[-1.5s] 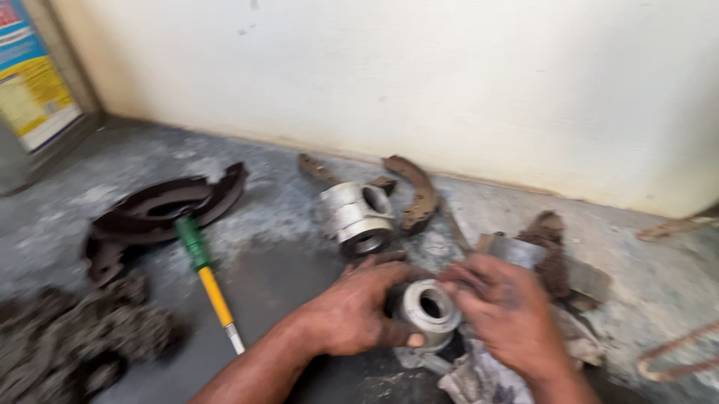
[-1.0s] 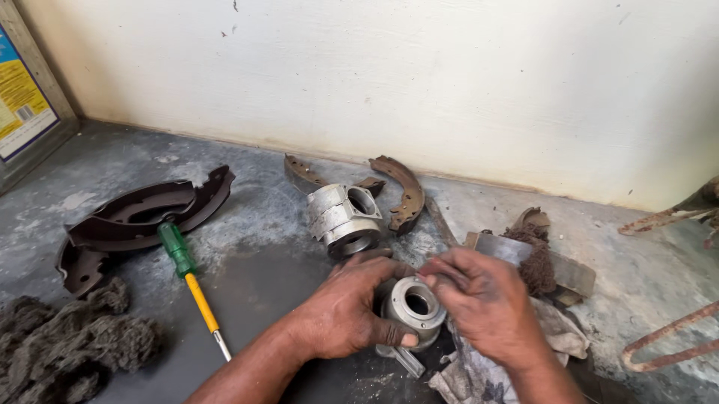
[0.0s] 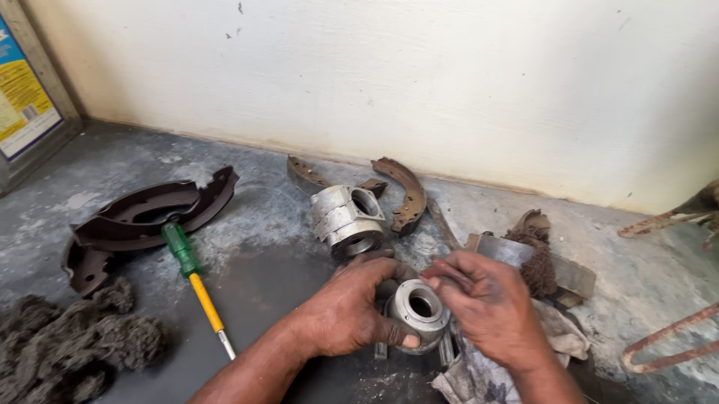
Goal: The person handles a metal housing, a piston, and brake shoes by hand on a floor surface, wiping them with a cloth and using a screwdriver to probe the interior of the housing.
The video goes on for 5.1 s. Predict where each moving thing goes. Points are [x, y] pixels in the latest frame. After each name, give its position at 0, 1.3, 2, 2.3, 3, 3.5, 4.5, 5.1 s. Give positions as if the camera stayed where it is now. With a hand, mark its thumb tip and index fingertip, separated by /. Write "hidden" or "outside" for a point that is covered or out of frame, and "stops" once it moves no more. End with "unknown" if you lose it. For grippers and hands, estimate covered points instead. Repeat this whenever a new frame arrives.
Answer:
flanged cylindrical metal housing: [417, 315] [406, 288] [412, 286] [396, 288] [394, 295] [394, 300] [401, 294] [415, 295]
dirty white patterned cloth: [489, 370] [432, 315] [462, 328] [417, 331] [405, 329] [410, 340] [431, 344] [473, 333]
folded red sandpaper: [436, 273] hidden hidden hidden [495, 309] stops
left hand: [418, 349]/[410, 282] [405, 327]/[408, 254] [415, 332]/[412, 253] [411, 326]/[411, 254] [404, 298]/[410, 262] [409, 322]/[411, 272] [418, 338]/[411, 272] [426, 344]/[413, 276]
right hand: [432, 281]/[426, 276] [432, 289]/[430, 260] [484, 265]/[486, 263] [413, 265]/[412, 253] [403, 269]/[409, 242] [405, 322]/[396, 281] [431, 281]/[408, 256] [483, 315]/[477, 295]

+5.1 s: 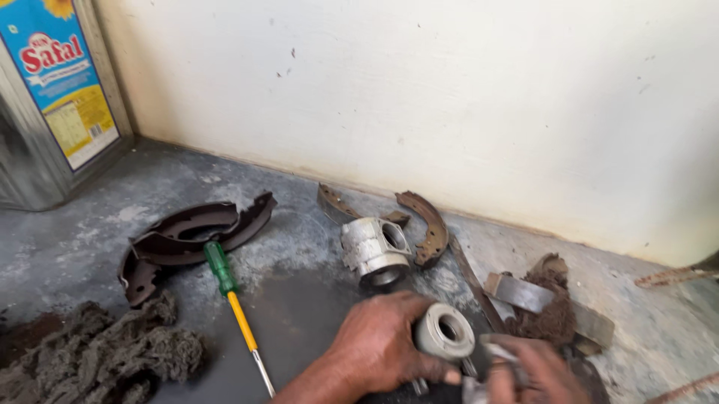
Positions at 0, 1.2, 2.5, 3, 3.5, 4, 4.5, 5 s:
flanged cylindrical metal housing: [443, 334] [413, 391] [413, 391] [413, 391] [413, 391] [487, 331] [424, 313] [420, 273]
silver metal housing body with side port: [376, 252] [408, 300] [405, 305] [397, 301] [404, 304] [405, 301] [398, 314] [396, 304]
dirty white patterned cloth: [491, 376] [464, 358] [421, 298] [443, 349] [559, 349] stops
left hand: [454, 385]/[440, 315] [381, 304]/[406, 247] [376, 306]/[395, 250] [370, 305]/[393, 249] [380, 300]/[394, 250] [381, 303]/[396, 249] [382, 302]/[398, 264] [376, 297]/[386, 246]
right hand: [504, 359]/[498, 338] [476, 373]/[463, 334] [456, 301]/[430, 282] [430, 308]/[418, 294] outside/[452, 356] [481, 369]/[507, 301] [410, 289]/[430, 273] [367, 225]/[405, 205]

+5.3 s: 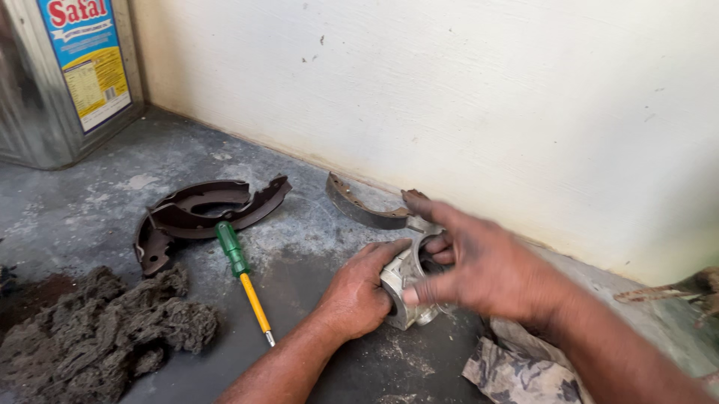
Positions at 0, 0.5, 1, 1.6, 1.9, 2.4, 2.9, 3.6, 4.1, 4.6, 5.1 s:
flanged cylindrical metal housing: [433, 260] [449, 273] [461, 282] [466, 265] [464, 269] [450, 266] [452, 267] [441, 259] [439, 258] [402, 221] [399, 226]
silver metal housing body with side port: [404, 292] [406, 292] [411, 280] [412, 267] [412, 273] [401, 271] [405, 275] [409, 284] [410, 284] [409, 267] [420, 276]
left hand: [388, 291]/[403, 240] [392, 290]/[404, 235] [410, 301]/[394, 224] [409, 240]/[405, 228] [409, 243]/[395, 239] [415, 250]/[389, 237] [402, 239]/[387, 240] [414, 275]/[420, 224] [439, 296]/[421, 233] [410, 253]/[386, 234] [410, 248]/[395, 243]
right hand: [403, 297]/[415, 206] [424, 321]/[454, 228] [464, 314]/[492, 270] [466, 295]/[500, 260] [451, 295]/[488, 258] [445, 305]/[482, 253] [441, 298]/[478, 265] [457, 295]/[472, 266] [457, 310]/[476, 260] [399, 309]/[442, 259] [393, 295]/[442, 256]

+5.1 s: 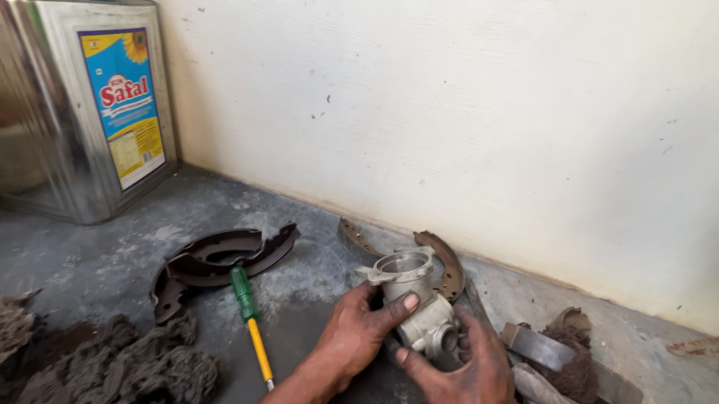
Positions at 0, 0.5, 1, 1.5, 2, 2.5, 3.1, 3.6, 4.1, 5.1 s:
flanged cylindrical metal housing: [403, 277] [406, 284] [405, 278] [414, 287] [418, 290] [433, 288] [428, 288] [419, 288] [427, 291] [420, 293]
silver metal housing body with side port: [428, 329] [416, 342] [410, 337] [411, 345] [409, 356] [417, 347] [415, 352] stops
left hand: [412, 300]/[402, 295] [409, 306]/[411, 300] [411, 302]/[412, 291] [411, 310]/[414, 300] [412, 316]/[414, 306] [416, 315]/[419, 298] [414, 314]/[417, 297] [412, 315]/[411, 287] stops
right hand: [402, 349]/[454, 306] [378, 358]/[447, 326] [395, 359]/[449, 316] [422, 345]/[461, 315] [394, 296]/[465, 267] [459, 292]/[454, 271] [422, 301]/[449, 264] [446, 289]/[449, 260] [442, 292]/[449, 263] [428, 298]/[446, 258]

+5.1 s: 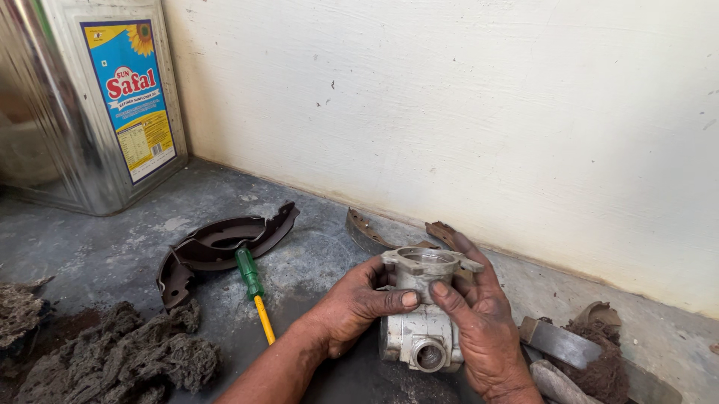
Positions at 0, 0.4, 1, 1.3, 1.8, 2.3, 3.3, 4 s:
left hand: [413, 295]/[414, 266] [414, 295]/[415, 268] [419, 285]/[417, 273] [421, 289]/[424, 286] [419, 283]/[411, 278] [421, 285]/[428, 288] [417, 270]/[427, 284] [434, 281]/[430, 289]
right hand: [433, 280]/[455, 239] [431, 281]/[457, 240] [436, 338]/[473, 276] [419, 361]/[442, 288] [418, 353]/[458, 287] [425, 352]/[511, 266] [424, 362]/[486, 261] [426, 367]/[489, 263]

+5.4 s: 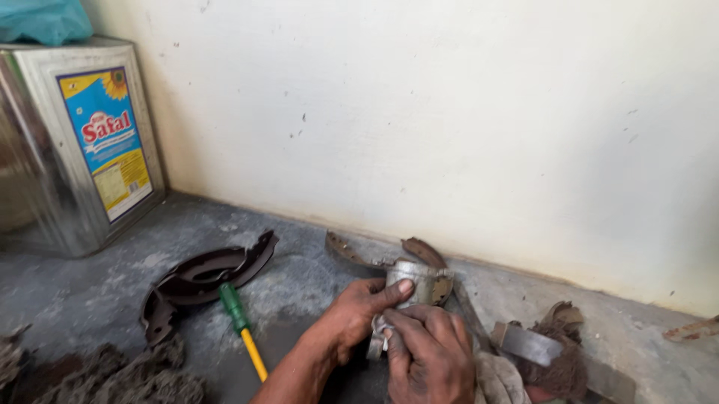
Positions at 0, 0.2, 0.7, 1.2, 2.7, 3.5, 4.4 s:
flanged cylindrical metal housing: [413, 283] [417, 283] [419, 283] [419, 279] [423, 293] [421, 297] [434, 283]
silver metal housing body with side port: [381, 337] [401, 336] [413, 340] [412, 334] [410, 350] [410, 349] [406, 343]
dirty white patterned cloth: [494, 379] [509, 386] outside outside hidden hidden hidden
left hand: [409, 279]/[412, 301] [415, 284]/[414, 299] [414, 286]/[405, 299] [415, 277]/[412, 293] [417, 292]/[423, 303] [414, 298]/[417, 307] [432, 328]/[427, 237]
right hand: [398, 335]/[396, 319] [433, 338]/[437, 328] outside outside/[512, 377] [440, 328]/[462, 320] [399, 354]/[428, 319] [393, 347]/[417, 288]

